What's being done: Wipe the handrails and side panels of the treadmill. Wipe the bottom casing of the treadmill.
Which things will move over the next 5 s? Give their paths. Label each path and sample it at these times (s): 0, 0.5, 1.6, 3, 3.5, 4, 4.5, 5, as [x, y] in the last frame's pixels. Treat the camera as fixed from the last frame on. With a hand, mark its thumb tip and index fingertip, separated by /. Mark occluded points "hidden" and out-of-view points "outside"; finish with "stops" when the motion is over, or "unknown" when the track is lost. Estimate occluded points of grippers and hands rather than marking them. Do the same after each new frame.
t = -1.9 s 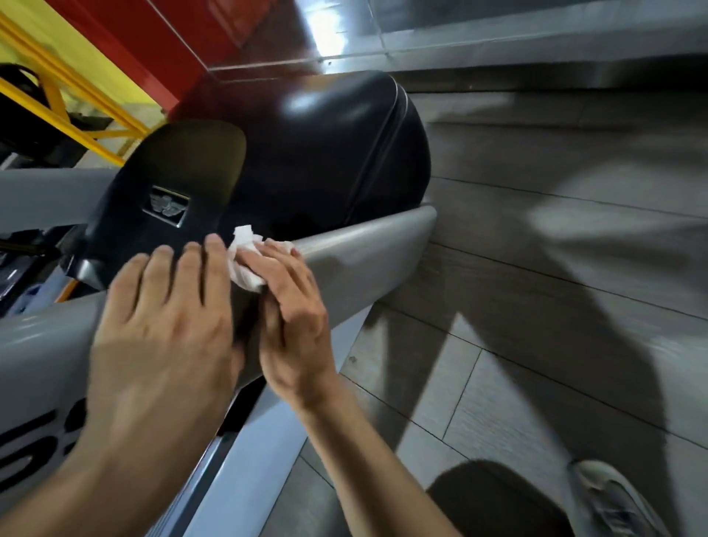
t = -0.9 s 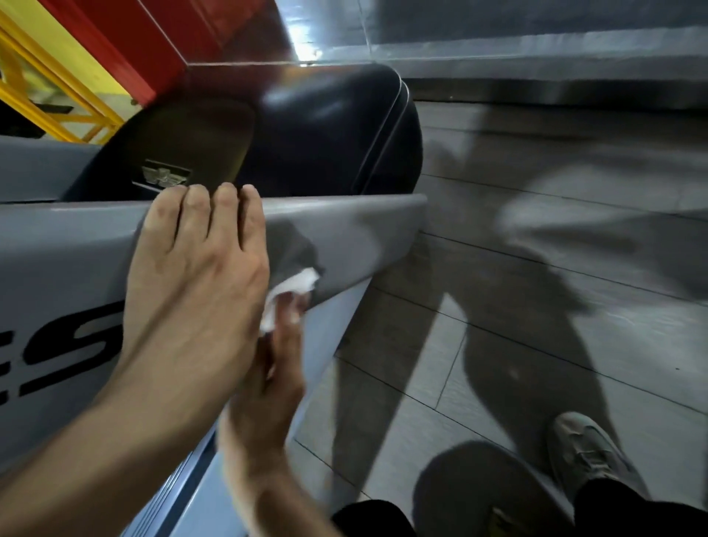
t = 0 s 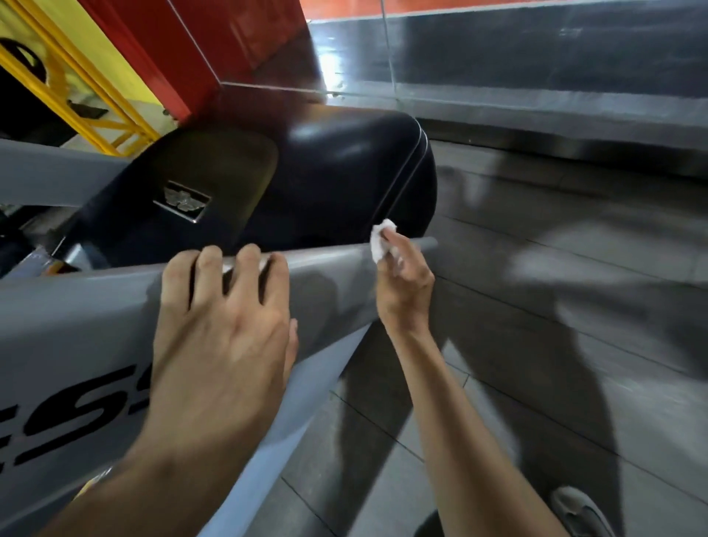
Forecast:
white wet wipe: [383, 239] [386, 189] outside outside outside outside [129, 115] [117, 235]
left hand: [275, 333]/[249, 272] [326, 267]/[324, 256] outside unknown
right hand: [386, 253]/[382, 231] [400, 207]/[383, 187] outside outside outside outside [138, 106]/[128, 117] [120, 224]/[118, 237]

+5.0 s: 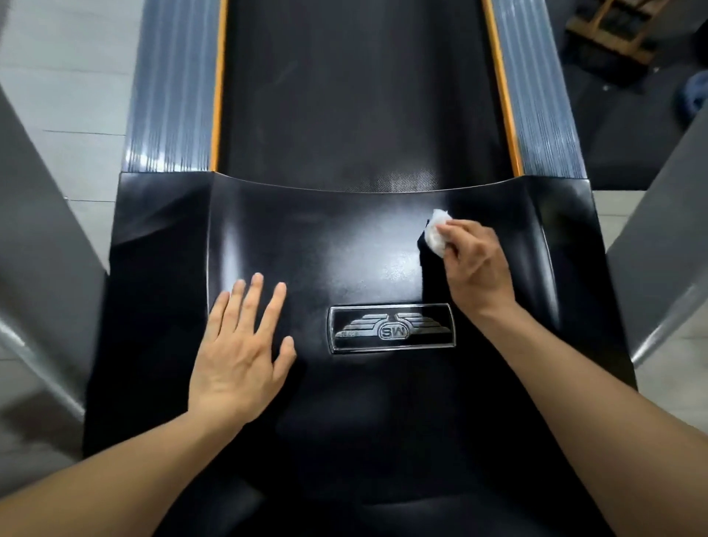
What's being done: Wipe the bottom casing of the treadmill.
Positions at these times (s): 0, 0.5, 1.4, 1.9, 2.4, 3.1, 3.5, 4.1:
white wet wipe: [438, 231] [373, 194] [349, 186] [406, 214] [275, 230] [455, 255] [285, 282] [344, 298]
left hand: [286, 338]/[272, 291] [289, 339]/[275, 288] [287, 339]/[274, 286] [288, 337]/[274, 286] [239, 390]/[229, 332] [255, 440]/[232, 361] [234, 475]/[200, 379] [262, 490]/[211, 368]
right hand: [447, 244]/[441, 232] [365, 229]/[357, 217] [326, 208]/[337, 201] [390, 241]/[392, 224] [254, 264]/[263, 251] [420, 279]/[433, 266] [282, 325]/[278, 289] [321, 345]/[330, 322]

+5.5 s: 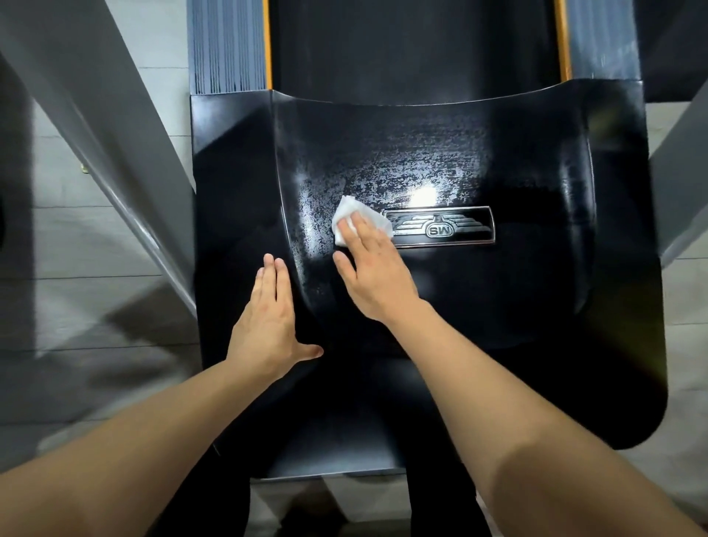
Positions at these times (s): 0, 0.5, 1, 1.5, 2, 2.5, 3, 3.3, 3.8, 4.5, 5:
white wet wipe: [358, 220] [505, 300] [463, 304] [387, 282] [367, 254] [457, 271] [566, 201] [562, 95] [538, 302] [449, 102] [311, 175]
left hand: [330, 349]/[277, 255] [364, 359]/[374, 282] [370, 355]/[364, 272] [355, 364]/[341, 274] [357, 366]/[342, 276] [402, 312]/[394, 263] [456, 298]/[450, 241] [458, 297]/[448, 241] [458, 300]/[450, 239] [406, 286]/[378, 223] [291, 279]/[281, 244]
right hand: [338, 254]/[344, 219] [474, 331]/[490, 301] [444, 346]/[450, 309] [386, 323]/[380, 281] [353, 297]/[351, 258] [441, 313]/[447, 275] [537, 233]/[547, 201] [536, 120]/[548, 95] [508, 340]/[525, 301] [430, 130]/[431, 127] [312, 208]/[302, 186]

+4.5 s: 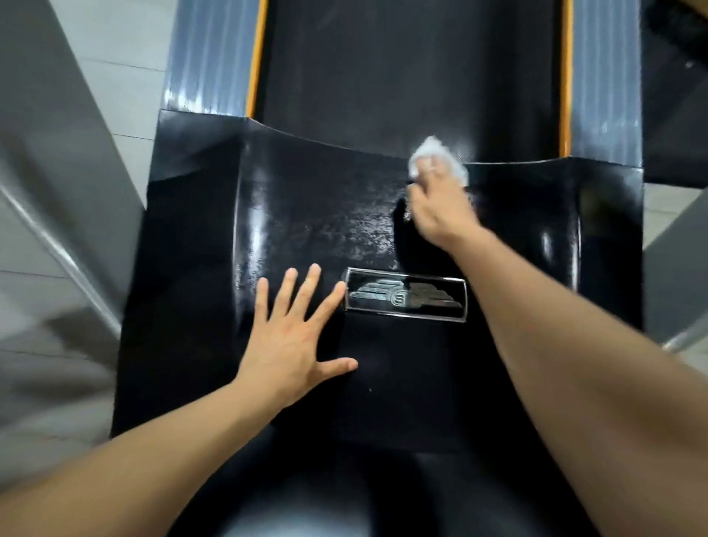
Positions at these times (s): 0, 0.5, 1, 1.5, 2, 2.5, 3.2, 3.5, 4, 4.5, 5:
white wet wipe: [436, 162] [272, 218] [216, 120] [202, 119] [208, 156] [174, 193] [208, 225] [145, 315] [135, 382] [147, 409] [222, 380]
left hand: [355, 361]/[338, 282] [225, 334]/[225, 289] [182, 342]/[163, 282] [183, 344]/[166, 282] [185, 345]/[170, 283] [118, 381]/[146, 321] [99, 390]/[132, 333] [42, 366]/[102, 329] [63, 345]/[120, 315] [87, 359]/[138, 327] [95, 369]/[141, 327]
right hand: [411, 189]/[415, 183] [266, 255]/[262, 228] [179, 148]/[202, 114] [175, 153]/[188, 117] [183, 199]/[192, 153] [152, 241]/[164, 193] [180, 266]/[201, 221] [123, 375]/[136, 322] [94, 425]/[121, 380] [102, 443]/[131, 406] [176, 391]/[214, 367]

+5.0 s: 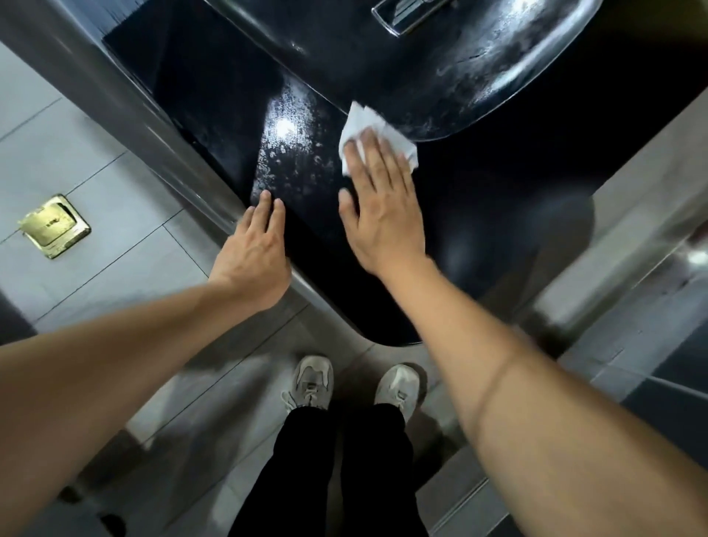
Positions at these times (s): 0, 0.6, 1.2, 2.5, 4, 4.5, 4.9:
white wet wipe: [375, 138] [425, 129] [442, 159] [547, 215] [560, 62] [654, 30] [506, 92]
left hand: [276, 251]/[275, 191] [342, 243]/[362, 187] [386, 195]/[387, 141] [405, 192]/[433, 131] [458, 148]/[466, 102] [481, 140]/[493, 80] [458, 182]/[486, 87]
right hand: [349, 191]/[359, 143] [395, 171]/[408, 127] [417, 206]/[432, 162] [518, 213]/[543, 205] [550, 88]/[542, 77] [637, 47]/[630, 40] [485, 122]/[493, 93]

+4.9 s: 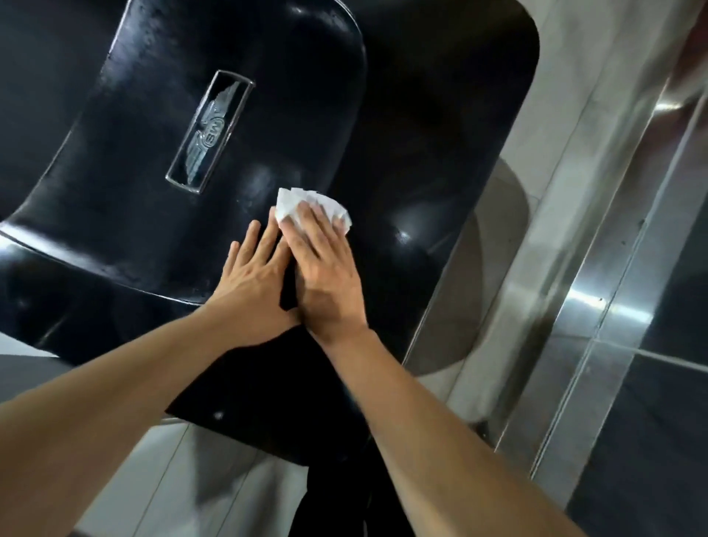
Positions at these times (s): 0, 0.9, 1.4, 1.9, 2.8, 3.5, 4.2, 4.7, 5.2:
white wet wipe: [310, 210] [386, 196] [464, 163] [497, 126] [451, 96] [505, 48] [390, 5] outside outside
left hand: [307, 308]/[290, 214] [307, 309]/[291, 212] [307, 307]/[291, 210] [329, 260]/[301, 193] [376, 165]/[347, 98] [377, 155]/[346, 93] [403, 113]/[329, 41] [401, 119]/[326, 43] [401, 109]/[323, 37]
right hand: [303, 245]/[297, 217] [358, 218]/[357, 199] [441, 185]/[454, 153] [473, 155]/[493, 120] [447, 134]/[433, 102] [496, 76]/[481, 56] [400, 23]/[371, 27] outside outside

